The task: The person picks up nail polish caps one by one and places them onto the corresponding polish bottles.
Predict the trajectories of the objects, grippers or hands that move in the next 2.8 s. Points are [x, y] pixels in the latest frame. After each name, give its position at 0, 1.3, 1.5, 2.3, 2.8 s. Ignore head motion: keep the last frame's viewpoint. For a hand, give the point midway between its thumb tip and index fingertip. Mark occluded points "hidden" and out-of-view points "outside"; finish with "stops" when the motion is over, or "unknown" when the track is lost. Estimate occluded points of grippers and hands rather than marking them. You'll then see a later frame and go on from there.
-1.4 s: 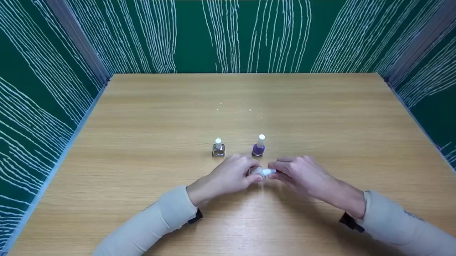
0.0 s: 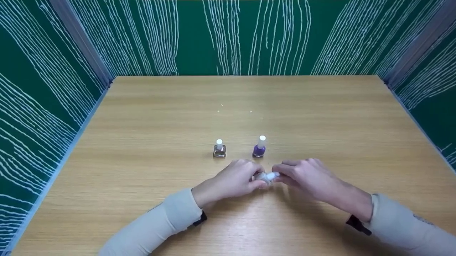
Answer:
pale nail polish bottle with white cap: [266, 178] [301, 147] stops
left hand: [275, 180] [304, 150] stops
right hand: [283, 174] [312, 149] [312, 148] [313, 146] [315, 147]

